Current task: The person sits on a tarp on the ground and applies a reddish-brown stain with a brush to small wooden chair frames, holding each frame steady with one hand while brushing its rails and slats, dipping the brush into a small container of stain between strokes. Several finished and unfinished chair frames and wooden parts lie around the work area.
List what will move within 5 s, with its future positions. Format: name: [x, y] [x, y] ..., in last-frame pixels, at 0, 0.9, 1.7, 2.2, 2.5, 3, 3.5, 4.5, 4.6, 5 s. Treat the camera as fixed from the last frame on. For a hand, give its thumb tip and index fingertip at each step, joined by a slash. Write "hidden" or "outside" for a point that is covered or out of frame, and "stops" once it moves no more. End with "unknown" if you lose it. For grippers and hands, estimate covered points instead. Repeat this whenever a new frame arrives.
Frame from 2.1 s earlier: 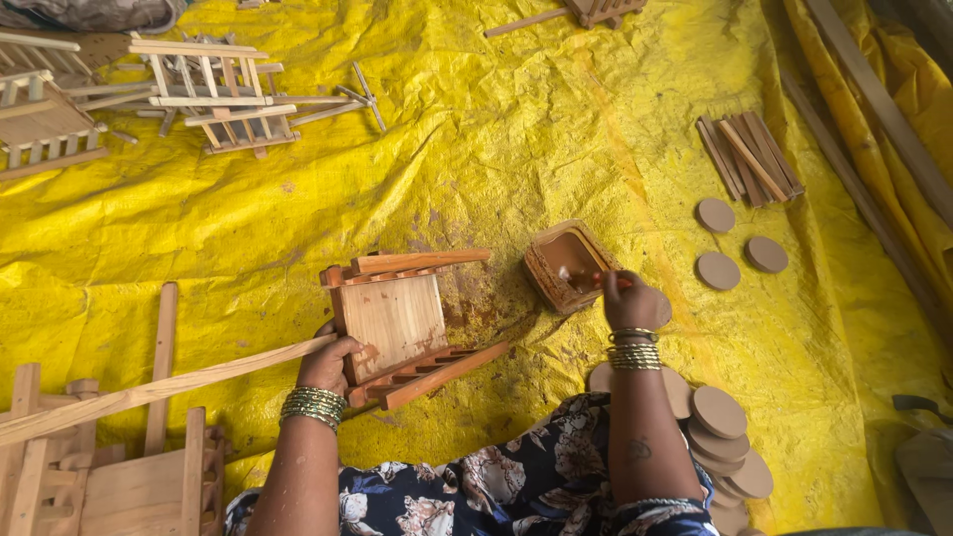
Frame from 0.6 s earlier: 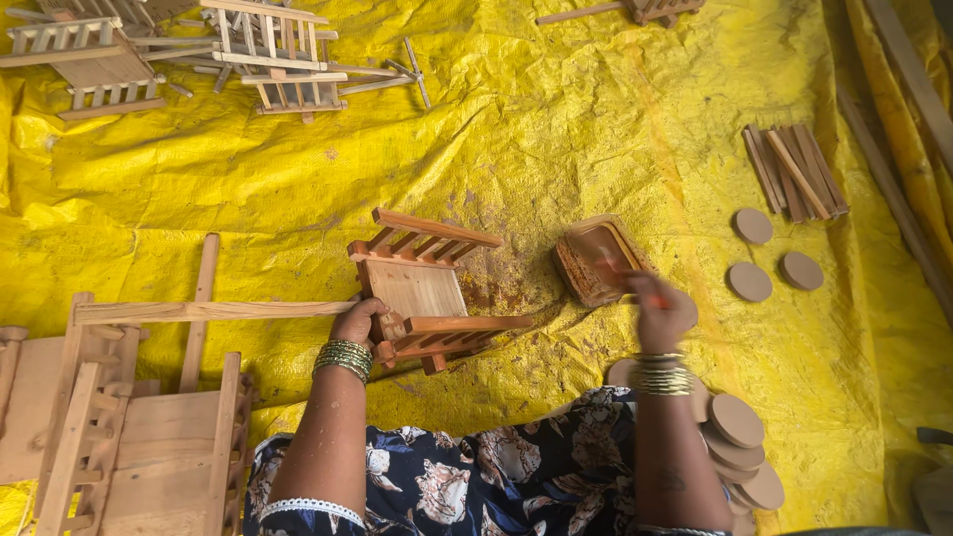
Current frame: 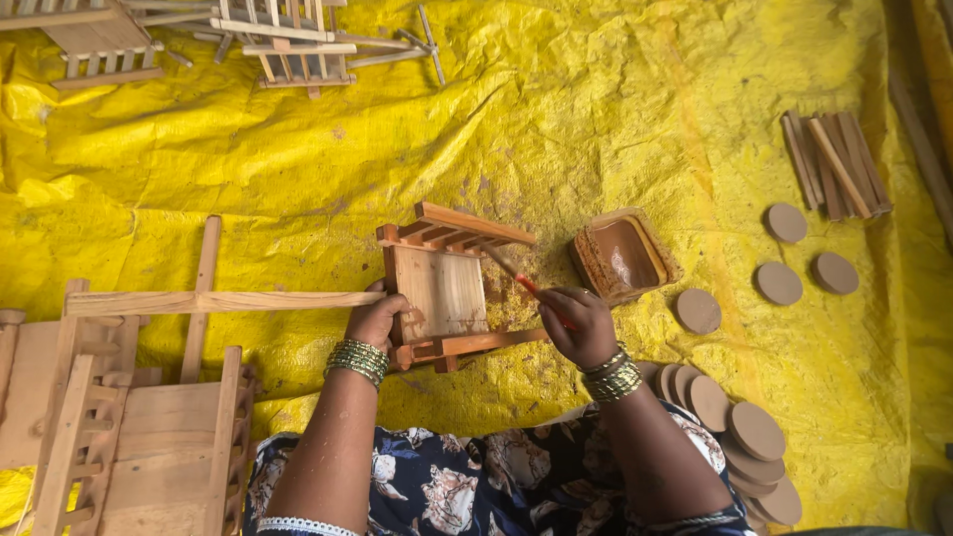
paintbrush with red-orange handle: [523, 280] [530, 275] [507, 270] [530, 278] [509, 272] [531, 277] [531, 266] [512, 271] [518, 266] [552, 260]
right hand: [539, 306]/[535, 292] [546, 304]/[545, 286] [529, 306]/[528, 289] [544, 299]/[537, 284] [539, 311]/[534, 293] [559, 304]/[553, 297] [554, 291]/[552, 278] [539, 307]/[538, 290] [545, 299]/[545, 283] [569, 278]/[565, 271]

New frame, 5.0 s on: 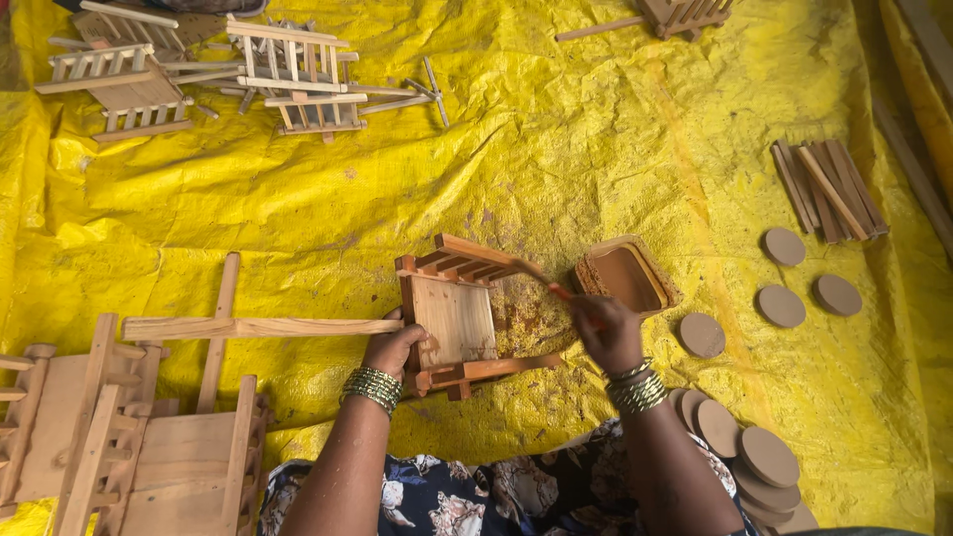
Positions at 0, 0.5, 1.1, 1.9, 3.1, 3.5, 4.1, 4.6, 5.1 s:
partly stained wooden frame with long pole: [451, 320] [447, 318] [455, 321] [477, 311] [473, 309] [468, 310] [465, 317] [447, 326] [435, 325]
paintbrush with red-orange handle: [555, 289] [546, 287] [547, 285] [504, 281] [526, 290] [517, 289] [549, 286] [559, 299] [511, 319]
left hand: [424, 326]/[426, 304] [420, 326]/[422, 307] [425, 328]/[427, 303] [460, 316]/[460, 293] [455, 317]/[453, 296] [450, 317]/[448, 295] [439, 324]/[441, 302] [418, 334]/[421, 311] [399, 333]/[402, 313]
right hand: [573, 307]/[568, 300] [565, 306]/[562, 295] [558, 315]/[558, 300] [517, 325]/[516, 308] [534, 324]/[534, 303] [532, 331]/[530, 306] [570, 311]/[567, 295] [575, 313]/[571, 306] [540, 325]/[530, 324]

